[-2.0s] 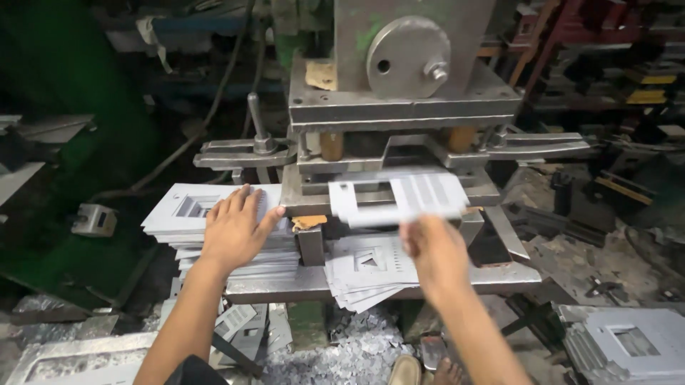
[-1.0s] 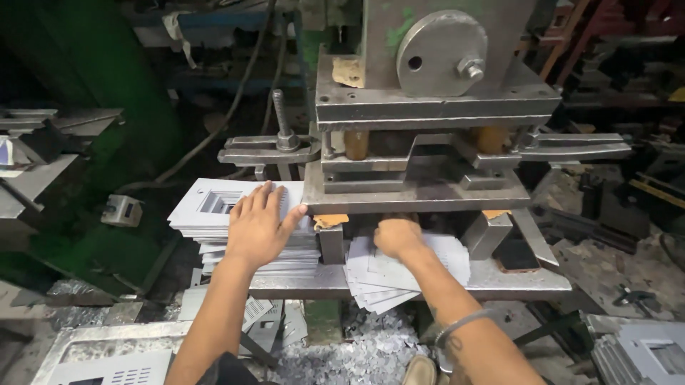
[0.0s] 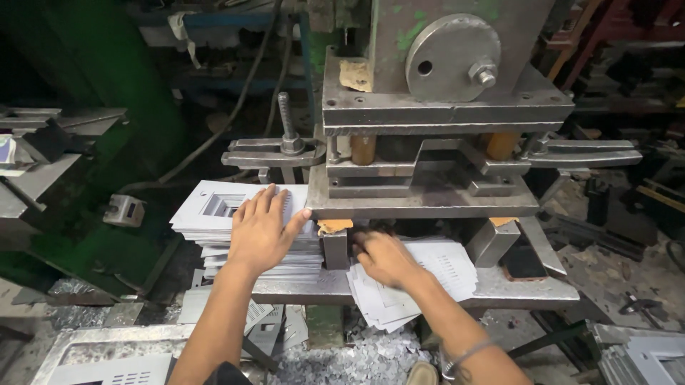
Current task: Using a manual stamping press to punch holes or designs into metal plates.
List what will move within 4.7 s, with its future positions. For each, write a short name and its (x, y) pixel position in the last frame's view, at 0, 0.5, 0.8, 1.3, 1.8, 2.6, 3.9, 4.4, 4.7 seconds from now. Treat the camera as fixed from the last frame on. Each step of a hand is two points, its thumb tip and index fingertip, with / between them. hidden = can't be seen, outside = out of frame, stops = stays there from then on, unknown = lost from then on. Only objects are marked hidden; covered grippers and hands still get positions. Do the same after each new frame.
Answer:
punched metal plate: (417, 275) (416, 278) (416, 281) (408, 279) (410, 275) (413, 270) (404, 273) (421, 272) (417, 276)
left hand: (305, 214)/(281, 191) (305, 215)/(281, 191) (304, 215)/(280, 191) (300, 214)/(276, 188) (299, 216)/(274, 190) (300, 216)/(275, 190) (297, 217)/(273, 190) (296, 219)/(271, 191) (279, 248)/(272, 203)
right hand: (361, 251)/(362, 242) (374, 246)/(375, 242) (387, 243)/(388, 238) (407, 239)/(415, 240) (400, 242)/(408, 240) (389, 328)/(380, 258) (402, 239)/(422, 236) (355, 269)/(363, 253) (355, 297)/(355, 289)

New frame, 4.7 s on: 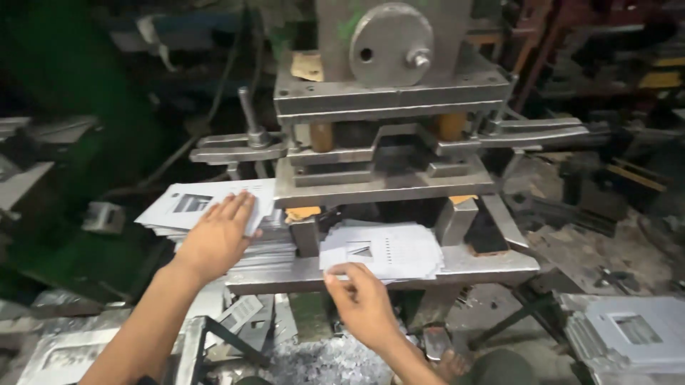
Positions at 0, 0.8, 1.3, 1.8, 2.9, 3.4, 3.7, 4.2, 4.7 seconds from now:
punched metal plate: (203, 206) (387, 197) (393, 143) (392, 142) (386, 147) (395, 228) (370, 261) stops
punched metal plate: hidden (213, 202) (213, 202) (213, 202) (213, 202) (218, 200) (213, 208) (198, 155) (215, 204)
left hand: (257, 239)/(248, 196) (285, 202)/(249, 174) (276, 211)/(245, 189) (275, 213)/(244, 190) (281, 217)/(243, 190) (258, 232)/(247, 196) (239, 236)/(239, 212) (188, 189)/(182, 164) (190, 242)/(204, 215)
right hand: (329, 279)/(331, 272) (395, 206)/(388, 204) (395, 168)/(384, 170) (400, 160)/(392, 155) (396, 157)/(389, 153) (424, 255)/(417, 257) (415, 293)/(405, 305) (406, 314)/(398, 324) (403, 326)/(395, 335)

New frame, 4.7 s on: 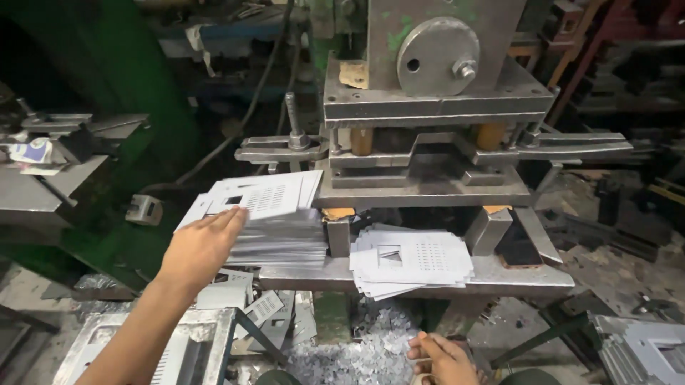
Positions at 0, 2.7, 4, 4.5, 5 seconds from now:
punched metal plate: (249, 201) (252, 172) (417, 231) (426, 154) (425, 153)
left hand: (224, 235)/(238, 210) (248, 219)/(235, 203) (368, 276)/(369, 241) (303, 237)/(286, 189) (302, 230)/(285, 192)
right hand: (422, 337)/(414, 347) (379, 365)/(374, 374) (432, 248)/(418, 248) (424, 182)/(415, 185) (437, 171)/(428, 166)

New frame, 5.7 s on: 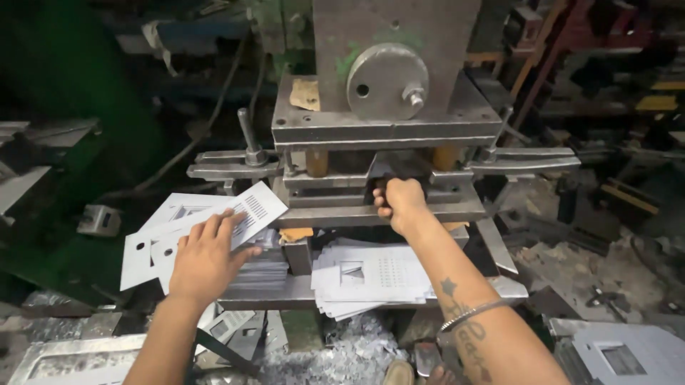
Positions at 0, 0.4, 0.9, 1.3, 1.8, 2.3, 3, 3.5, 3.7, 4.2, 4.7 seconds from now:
punched metal plate: (383, 169) (377, 168) (382, 168) (381, 170) (383, 167) (381, 172) (379, 173) (379, 179) (372, 209) (375, 284) (375, 284)
punched metal plate: (221, 232) (221, 232) (221, 232) (221, 232) (221, 232) (221, 232) (221, 232) (221, 232) (221, 232) (211, 242) (214, 230)
left hand: (257, 257)/(239, 218) (254, 252)/(235, 215) (257, 256)/(237, 219) (256, 256)/(237, 218) (256, 258)/(236, 219) (254, 256)/(235, 217) (254, 257)/(236, 217) (249, 257)/(235, 220) (242, 256)/(237, 221) (225, 271)/(225, 229) (228, 252)/(225, 235)
right hand: (388, 188)/(381, 186) (387, 187)/(377, 186) (386, 188)/(379, 189) (385, 194)/(378, 193) (389, 189)/(385, 187) (384, 191)/(381, 191) (384, 193)/(381, 190) (389, 189)/(384, 183) (392, 217)/(389, 222) (387, 313)/(380, 331) (364, 330)/(356, 341)

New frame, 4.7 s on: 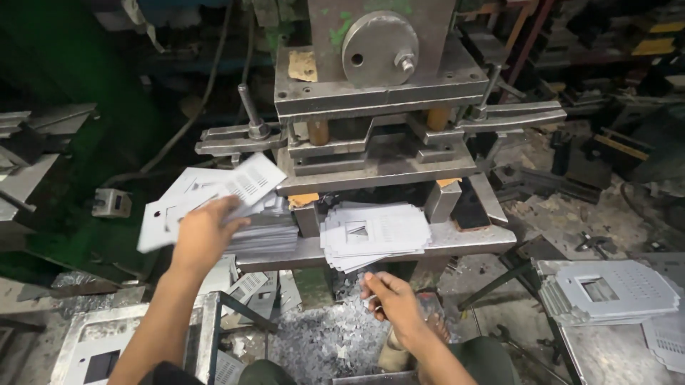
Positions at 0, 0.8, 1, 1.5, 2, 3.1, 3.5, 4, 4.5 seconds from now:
punched metal plate: (225, 196) (295, 234) (348, 258) (367, 144) (379, 139) (378, 142) (373, 147) (371, 224) (376, 227)
punched metal plate: (187, 217) (187, 217) (187, 217) (187, 217) (187, 217) (187, 217) (187, 217) (193, 220) (311, 233)
left hand: (240, 216)/(234, 201) (283, 266)/(280, 263) (337, 301)/(330, 280) (257, 241)/(226, 191) (261, 248)/(231, 196) (252, 231)/(229, 198) (246, 233)/(229, 202) (216, 226)/(227, 205) (331, 266)/(341, 233)
right hand: (369, 277)/(363, 287) (352, 270)/(332, 257) (364, 265)/(361, 263) (399, 156)/(392, 160) (382, 152)/(373, 157) (386, 153)/(379, 148) (385, 153)/(378, 147) (395, 246)/(391, 249) (340, 251)/(331, 251)

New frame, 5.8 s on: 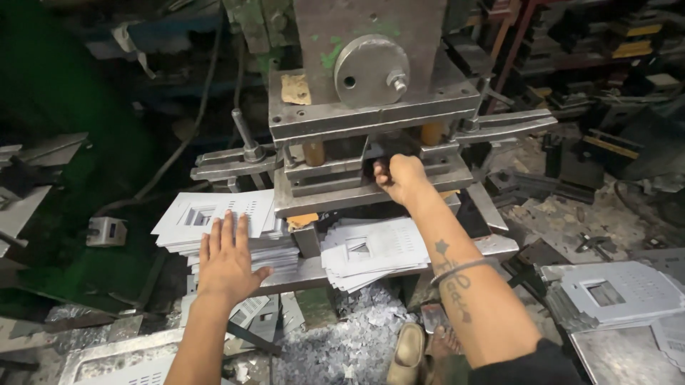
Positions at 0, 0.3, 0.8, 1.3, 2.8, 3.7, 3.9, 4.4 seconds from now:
punched metal plate: (378, 154) (380, 152) (379, 160) (374, 192) (378, 246) stops
punched metal plate: (215, 214) (215, 214) (215, 214) (215, 214) (377, 171) (380, 151) stops
left hand: (271, 271)/(240, 214) (271, 269)/(240, 214) (267, 259)/(240, 214) (253, 253)/(237, 215) (273, 264)/(236, 211) stops
right hand: (390, 163)/(381, 159) (382, 167)/(375, 166) (384, 167)/(376, 164) (397, 207)/(391, 213) (395, 185)/(385, 191) (387, 164)/(382, 163) (383, 163)/(378, 166) (382, 166)/(377, 165)

